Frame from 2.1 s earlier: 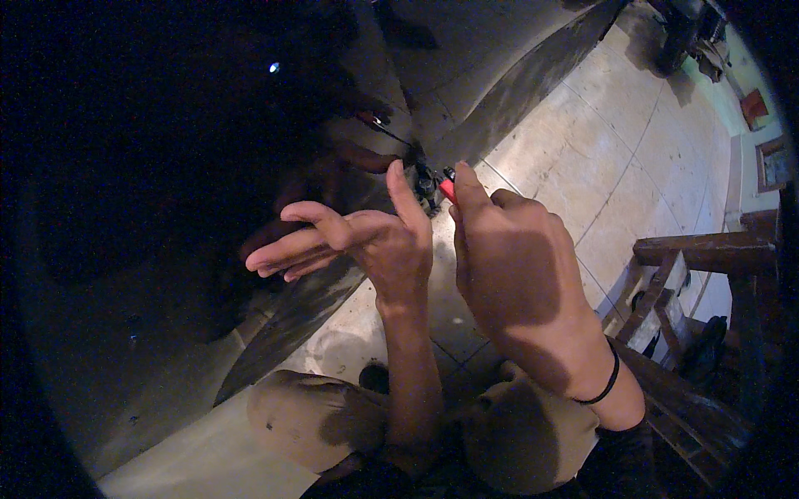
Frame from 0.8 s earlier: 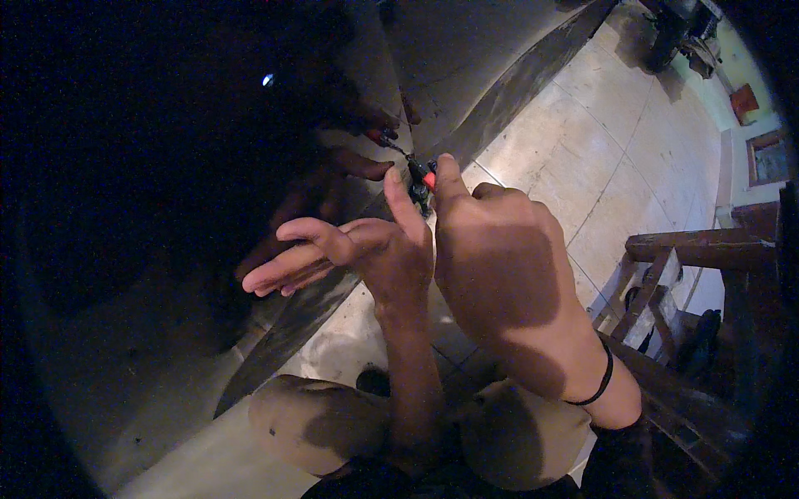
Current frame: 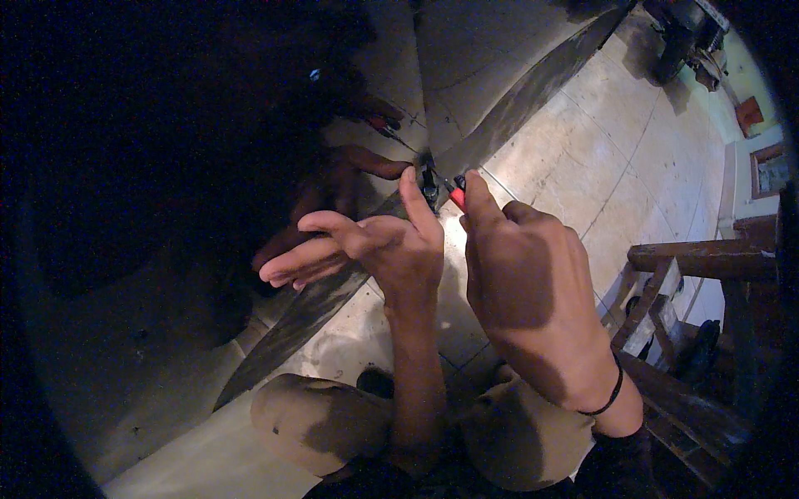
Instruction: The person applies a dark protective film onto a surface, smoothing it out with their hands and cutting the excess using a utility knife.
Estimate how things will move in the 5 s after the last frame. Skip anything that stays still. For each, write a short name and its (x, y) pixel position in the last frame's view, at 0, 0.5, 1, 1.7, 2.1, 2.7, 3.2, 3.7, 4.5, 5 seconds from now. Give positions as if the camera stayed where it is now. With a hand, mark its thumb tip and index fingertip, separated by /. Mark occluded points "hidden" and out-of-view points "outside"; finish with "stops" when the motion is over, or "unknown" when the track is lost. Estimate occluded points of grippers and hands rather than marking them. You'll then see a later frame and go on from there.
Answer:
red utility knife: (458, 197) (441, 177) (455, 191) (436, 177) (445, 176) (459, 189) (447, 174) (442, 169) (448, 173) (451, 171)
right hand: (484, 243)/(470, 188) (457, 211)/(453, 161) (480, 230)/(477, 181) (458, 219)/(458, 163) (466, 213)/(466, 160) (485, 230)/(483, 178) (467, 216)/(458, 158) (465, 203)/(465, 154) (469, 205)/(469, 166) (469, 198)/(477, 188)

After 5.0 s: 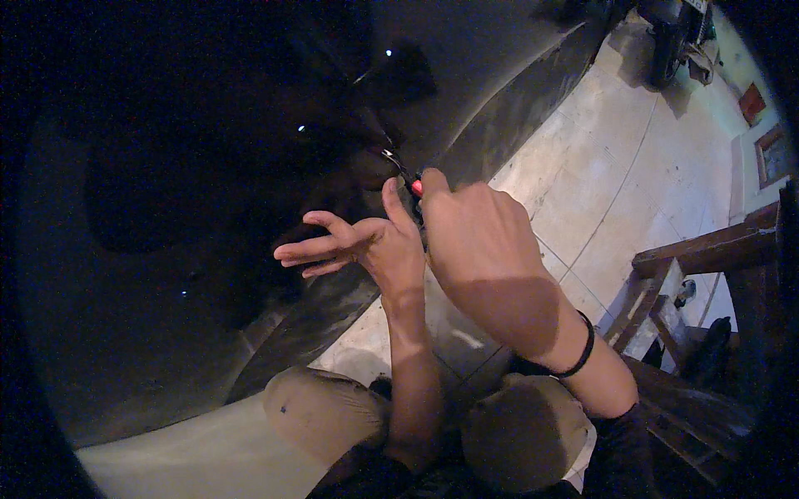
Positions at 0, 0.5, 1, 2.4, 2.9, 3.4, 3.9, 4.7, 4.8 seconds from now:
red utility knife: (417, 187) (466, 183) (433, 202) (416, 227) (437, 199) (467, 194) (442, 211) stops
right hand: (431, 207)/(440, 199) (445, 197)/(449, 192) (409, 211)/(410, 201) (381, 233)/(390, 228) (398, 201)/(406, 202) (465, 207)/(466, 191) (456, 225)/(461, 219) stops

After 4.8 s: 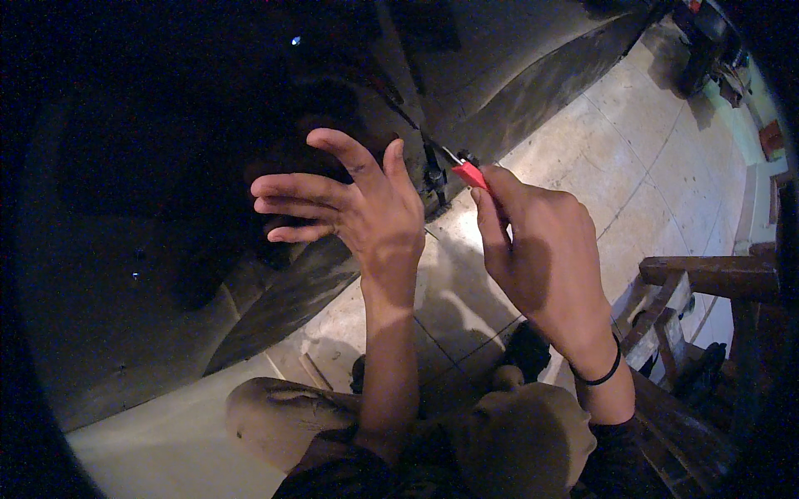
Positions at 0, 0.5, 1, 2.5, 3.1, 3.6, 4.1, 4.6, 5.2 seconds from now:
red utility knife: (471, 176) (463, 166) (462, 171) (458, 175) (458, 175) (453, 170) (450, 161) (456, 164) (452, 157)
left hand: (404, 141)/(308, 123) (402, 144)/(309, 122) (407, 140)/(313, 119) (404, 142)/(357, 103) (397, 144)/(366, 100) (389, 152)/(366, 112) (398, 141)/(360, 98) (394, 150)/(367, 113) unknown
right hand: (487, 196)/(493, 190) (478, 185)/(485, 181) (478, 193)/(481, 179) (476, 205)/(472, 168) (470, 204)/(477, 167) (467, 200)/(471, 167) (463, 188)/(467, 156) (468, 195)/(469, 164) (462, 186)/(469, 153)

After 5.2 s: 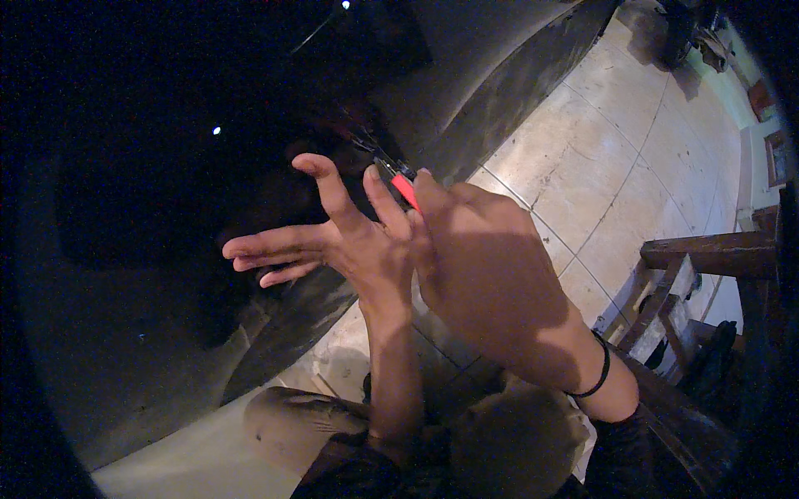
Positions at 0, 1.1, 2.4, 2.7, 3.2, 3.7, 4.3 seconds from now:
right hand: (418, 219)/(424, 182) (421, 219)/(421, 182) (415, 219)/(417, 190) (439, 231)/(435, 195) (430, 227)/(427, 199) (422, 211)/(426, 203) (435, 223)/(431, 202)

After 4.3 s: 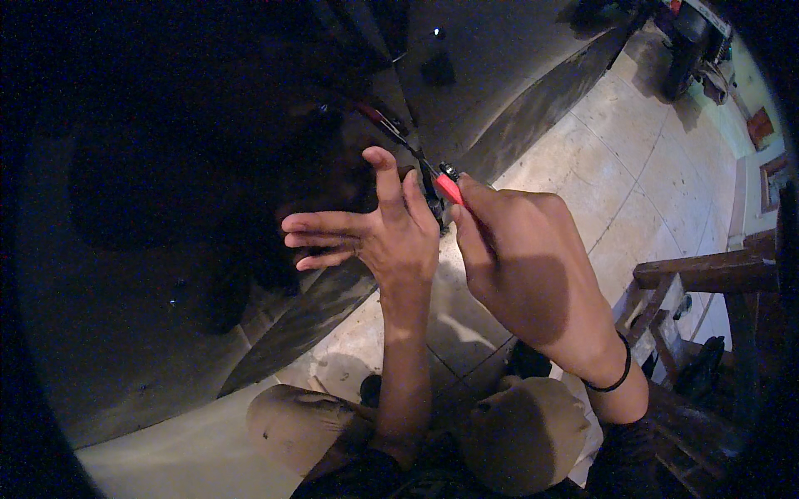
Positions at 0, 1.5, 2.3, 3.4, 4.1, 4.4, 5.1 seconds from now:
red utility knife: (449, 188) (444, 172) (436, 188) (431, 202) (420, 189) (416, 195) (424, 192)
left hand: (418, 176)/(378, 141) (401, 180)/(372, 153) (368, 213)/(317, 188) (329, 217)/(339, 156) (355, 230)/(352, 198) (365, 239)/(359, 196) (369, 221)/(365, 178)
right hand: (468, 215)/(464, 198) (458, 196)/(464, 195) (443, 209)/(446, 206) (439, 206)/(441, 220) (428, 194)/(431, 202) (426, 199)/(428, 206) (433, 197)/(437, 207)

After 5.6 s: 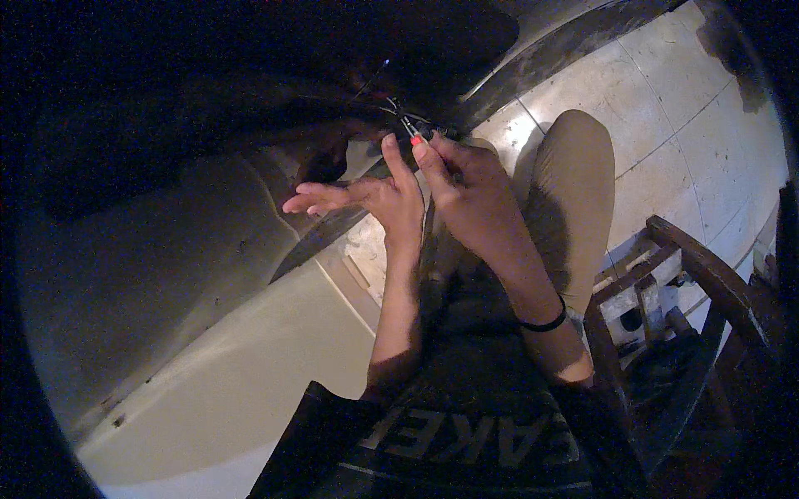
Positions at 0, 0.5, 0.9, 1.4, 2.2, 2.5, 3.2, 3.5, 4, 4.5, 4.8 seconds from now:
red utility knife: (417, 141) (418, 142) (420, 141) (426, 156) (421, 148) (428, 157) (420, 153) (418, 142) (416, 147) (421, 169) (419, 164)
left hand: (402, 149)/(342, 152) (405, 144)/(367, 135) (423, 143)/(393, 123) (425, 141)/(394, 121) (422, 145)/(387, 122) (418, 145)/(396, 128) (423, 152)/(398, 130) (419, 155)/(391, 133) (398, 140)/(333, 142) (396, 139)/(323, 146) (398, 147)/(316, 149)
right hand: (419, 150)/(423, 156) (421, 151)/(422, 155) (420, 150)/(427, 159) (428, 164)/(435, 171) (424, 158)/(428, 160) (430, 169)/(435, 172) (422, 167)/(427, 167) (414, 153)/(424, 155) (420, 155)/(427, 166) (425, 177)/(433, 185) (422, 177)/(432, 176)

